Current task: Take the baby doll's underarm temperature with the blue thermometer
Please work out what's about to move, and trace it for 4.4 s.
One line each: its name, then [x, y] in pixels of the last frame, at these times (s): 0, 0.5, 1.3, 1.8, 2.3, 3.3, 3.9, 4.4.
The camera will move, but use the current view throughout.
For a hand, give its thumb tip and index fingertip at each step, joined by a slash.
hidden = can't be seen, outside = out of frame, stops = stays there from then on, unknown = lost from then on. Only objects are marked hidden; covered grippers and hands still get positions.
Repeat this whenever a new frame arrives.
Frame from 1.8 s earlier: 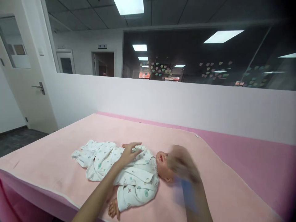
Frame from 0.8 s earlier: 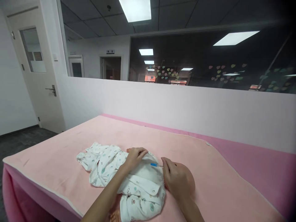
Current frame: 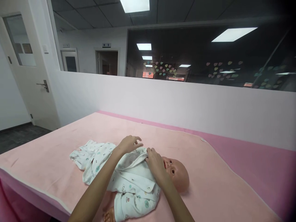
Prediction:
white patterned doll onesie: [123, 176] [122, 177] [120, 176] [118, 176] stops
left hand: [143, 145]/[142, 142] [143, 146]/[137, 153] [139, 151]/[137, 152] stops
right hand: [150, 156]/[148, 154] [143, 158]/[146, 156] [178, 156]/[175, 155] [178, 161]/[171, 159] [180, 166]/[171, 160] [178, 164]/[170, 161] [180, 159]/[175, 154] [175, 163]/[170, 160]

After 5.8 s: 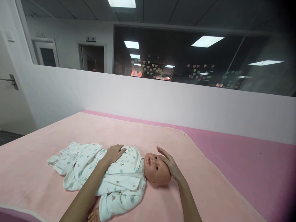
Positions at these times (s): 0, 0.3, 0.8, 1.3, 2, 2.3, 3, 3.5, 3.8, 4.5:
blue-tipped thermometer: hidden hidden hidden hidden hidden [138, 153] [129, 151] stops
left hand: [126, 148]/[125, 148] [125, 148]/[125, 148] [125, 148]/[125, 147] [133, 174]/[137, 167] [129, 152]/[128, 151] [129, 153]/[128, 152] [116, 148]/[118, 150] [115, 148]/[115, 150] [115, 149]/[117, 150] [114, 149]/[115, 152]
right hand: [160, 155]/[157, 147] [160, 155]/[155, 153] [160, 155]/[157, 149] [162, 152]/[158, 150] [137, 154]/[136, 156] [145, 159]/[141, 159] [139, 151]/[137, 148] [144, 153]/[143, 149] [145, 156]/[145, 150] [145, 157]/[144, 153]

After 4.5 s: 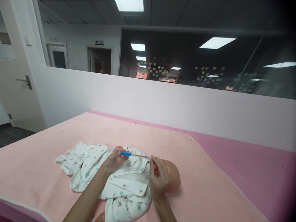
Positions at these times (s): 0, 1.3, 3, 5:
blue-tipped thermometer: [135, 155] [132, 155] hidden [173, 208]
left hand: [121, 152]/[121, 155] [119, 145]/[121, 148] [145, 167]/[141, 170] [141, 167]/[143, 170]
right hand: [152, 162]/[152, 159] [146, 165]/[145, 163] unknown

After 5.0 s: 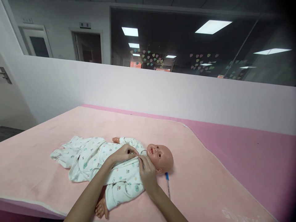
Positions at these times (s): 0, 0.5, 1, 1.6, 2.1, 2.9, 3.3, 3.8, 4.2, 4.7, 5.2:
left hand: [138, 155]/[140, 157] [137, 161]/[141, 156] [137, 157]/[141, 156] [137, 155]/[139, 158] [136, 150]/[137, 150] [121, 167]/[125, 159] [123, 167]/[125, 159] [124, 165]/[126, 159] [124, 163]/[126, 160] [125, 162]/[127, 158] [126, 162]/[129, 155]
right hand: [141, 160]/[137, 159] [141, 162]/[137, 158] [142, 161]/[139, 160] [142, 160]/[139, 160] [140, 161]/[138, 156] [139, 160]/[137, 153] [129, 160]/[129, 159] stops

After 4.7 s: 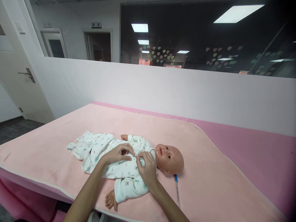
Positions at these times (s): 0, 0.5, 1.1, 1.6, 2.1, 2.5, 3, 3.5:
white patterned doll onesie: [118, 162] [119, 162] [119, 162] [119, 162] [122, 160] [121, 160] [121, 158] [120, 156]
left hand: [133, 160]/[135, 156] [135, 160]/[137, 154] [135, 159]/[135, 158] [123, 149]/[123, 153] [122, 162]/[123, 158] [121, 160]/[123, 158] [122, 157]/[124, 155] [123, 152]/[124, 152]
right hand: [139, 157]/[138, 159] [139, 157]/[138, 159] [140, 158]/[139, 159] [140, 157]/[137, 157] [128, 157]/[127, 157] [130, 156]/[129, 157] [130, 154]/[129, 155] [133, 162]/[130, 156]

